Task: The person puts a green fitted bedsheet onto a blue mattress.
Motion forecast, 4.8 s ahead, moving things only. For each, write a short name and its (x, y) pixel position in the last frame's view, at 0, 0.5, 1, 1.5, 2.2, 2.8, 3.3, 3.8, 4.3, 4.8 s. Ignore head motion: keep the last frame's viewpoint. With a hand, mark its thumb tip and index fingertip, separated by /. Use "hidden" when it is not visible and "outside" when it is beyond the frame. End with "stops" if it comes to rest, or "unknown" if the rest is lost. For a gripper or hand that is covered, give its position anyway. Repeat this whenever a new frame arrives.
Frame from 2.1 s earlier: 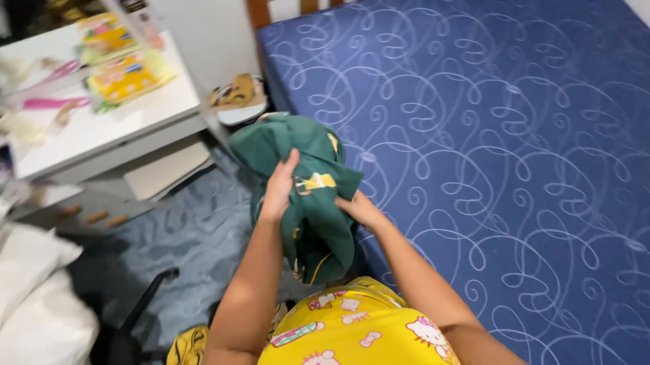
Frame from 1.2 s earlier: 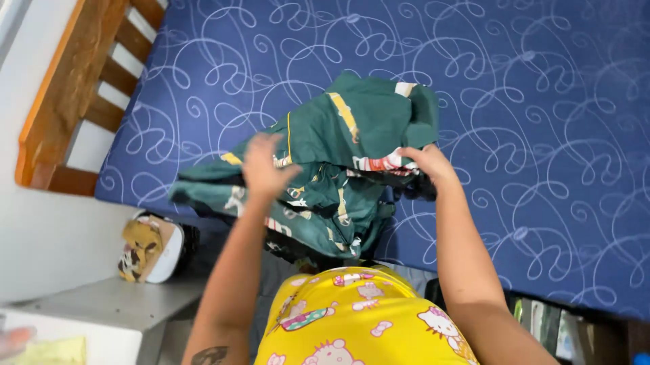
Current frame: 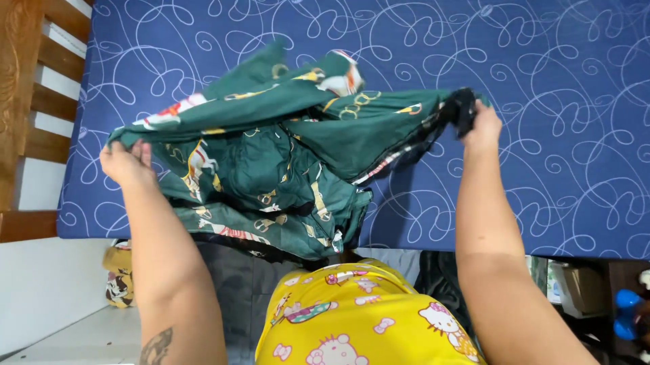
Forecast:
green horse-print fitted bedsheet: (284, 152) (286, 157) (293, 174) (356, 139) (334, 139) (330, 150) (328, 123) (332, 148) (321, 142) (359, 134)
left hand: (131, 132)/(120, 127) (287, 216)/(270, 176) (237, 140)/(236, 134) (180, 143)/(181, 148) (150, 137)/(142, 130) (188, 102)/(194, 97) (179, 95)/(153, 81) (295, 98)/(295, 96) (269, 85)/(237, 60) (234, 126)/(233, 122)
right hand: (473, 96)/(475, 97) (328, 162)/(346, 122) (388, 142)/(386, 130) (430, 131)/(457, 115) (452, 44)/(444, 54) (390, 162)/(394, 146) (457, 40)/(459, 29) (393, 137)/(397, 135) (388, 127)/(378, 129) (543, 65)/(531, 66)

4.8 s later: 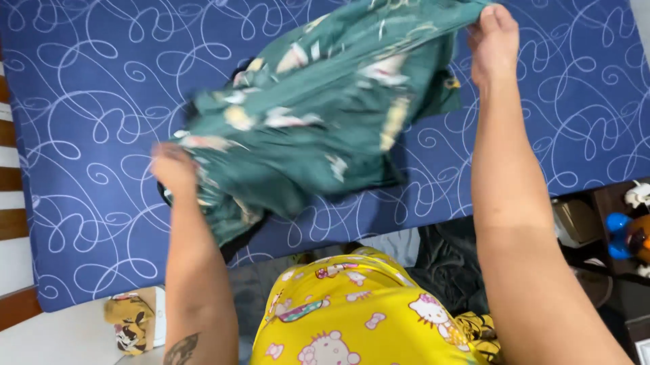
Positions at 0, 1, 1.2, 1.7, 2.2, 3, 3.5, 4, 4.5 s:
green horse-print fitted bedsheet: (315, 127) (293, 108) (292, 107) (291, 117) (281, 152) (273, 155) (266, 166) (281, 29) (288, 34)
left hand: (186, 149)/(185, 145) (272, 215)/(273, 192) (250, 233)/(253, 209) (209, 173)/(192, 139) (252, 172)/(200, 139) (292, 199)/(230, 204) (181, 175)/(174, 169) (227, 108)/(208, 95) (255, 142)/(233, 133)
right hand: (482, 9)/(470, 12) (312, 163)/(309, 162) (326, 135)/(325, 133) (300, 128)/(296, 81) (279, 125)/(262, 106) (257, 87)/(251, 87) (270, 141)/(271, 139) (395, 44)/(392, 52) (318, 126)/(310, 113)

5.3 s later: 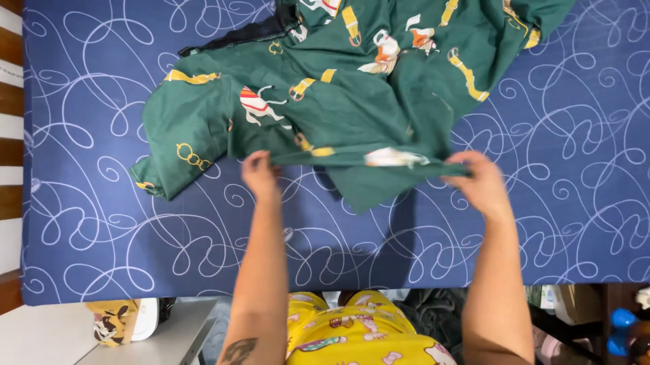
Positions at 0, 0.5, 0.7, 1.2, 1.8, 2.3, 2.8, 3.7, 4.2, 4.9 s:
green horse-print fitted bedsheet: (345, 91) (336, 121) (340, 110) (342, 108) (338, 148) (333, 156) (335, 139) (381, 141) (393, 163) (388, 162)
left hand: (266, 154)/(261, 155) (210, 201)/(186, 202) (280, 207)/(252, 209) (299, 193)/(285, 194) (323, 259)/(322, 254) (328, 245)/(304, 234) (248, 229)/(249, 226) (291, 215)/(292, 223) (323, 228)/(323, 230) (267, 176)/(278, 171)
right hand: (447, 177)/(450, 165) (417, 212)/(436, 184) (407, 197)/(431, 169) (382, 214)/(385, 216) (355, 144)/(372, 131) (331, 149)/(340, 133) outside (575, 202)/(591, 203) (367, 201)/(366, 196) (393, 232)/(389, 233)

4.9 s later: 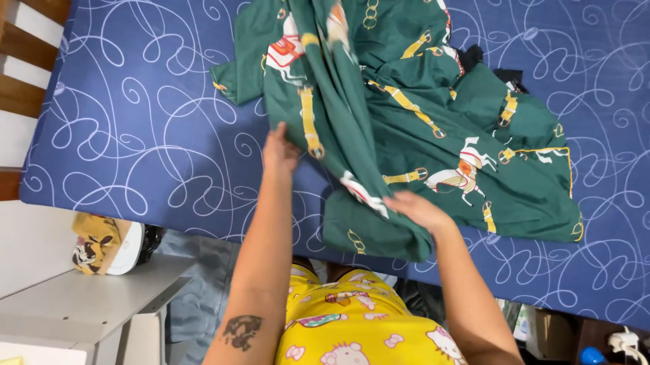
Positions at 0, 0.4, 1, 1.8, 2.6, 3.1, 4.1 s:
green horse-print fitted bedsheet: (396, 132) (404, 121) (397, 122) (401, 105) (416, 130) (426, 139) (445, 153)
left hand: (277, 121)/(288, 122) (353, 229)/(355, 220) (267, 139)/(258, 135) (273, 146)/(268, 148) (297, 186)/(299, 174) (378, 260)/(381, 252) (374, 175)/(372, 176)
right hand: (386, 199)/(381, 204) (362, 162)/(373, 150) (399, 167)/(402, 168) (333, 136)/(346, 121) (389, 135)/(398, 123) (366, 193)/(380, 169) (388, 183)/(382, 194)

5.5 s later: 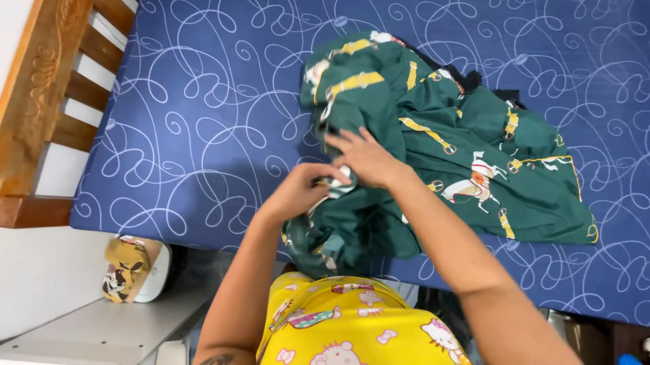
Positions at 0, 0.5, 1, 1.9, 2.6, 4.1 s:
green horse-print fitted bedsheet: (421, 152) (473, 148) (456, 155) (408, 151) (431, 148) (424, 166)
left hand: (321, 191)/(343, 182) (382, 200)/(399, 179) (337, 164)/(349, 150) (140, 129)/(138, 116) (341, 147)/(345, 138) (288, 173)/(284, 159)
right hand: (358, 166)/(339, 156) (485, 153)/(504, 135) (382, 220)/(380, 200) (450, 142)/(442, 101) (385, 133)/(369, 135) (398, 179)/(406, 171)

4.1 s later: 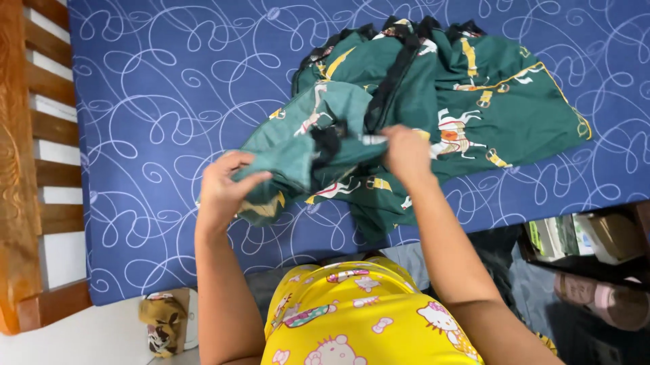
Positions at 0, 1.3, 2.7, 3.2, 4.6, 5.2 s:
green horse-print fitted bedsheet: (396, 122) (369, 125) (361, 128) (368, 136) (363, 125) (366, 124)
left hand: (268, 177)/(259, 165) (184, 167)/(162, 148) (200, 231)/(186, 207) (311, 216)/(308, 200) (312, 178)/(308, 172) (279, 172)/(278, 158)
right hand: (378, 144)/(383, 134) (385, 171)/(391, 156) (320, 175)/(308, 162) (317, 185)/(325, 178) (341, 126)/(335, 113) (377, 130)/(376, 130)

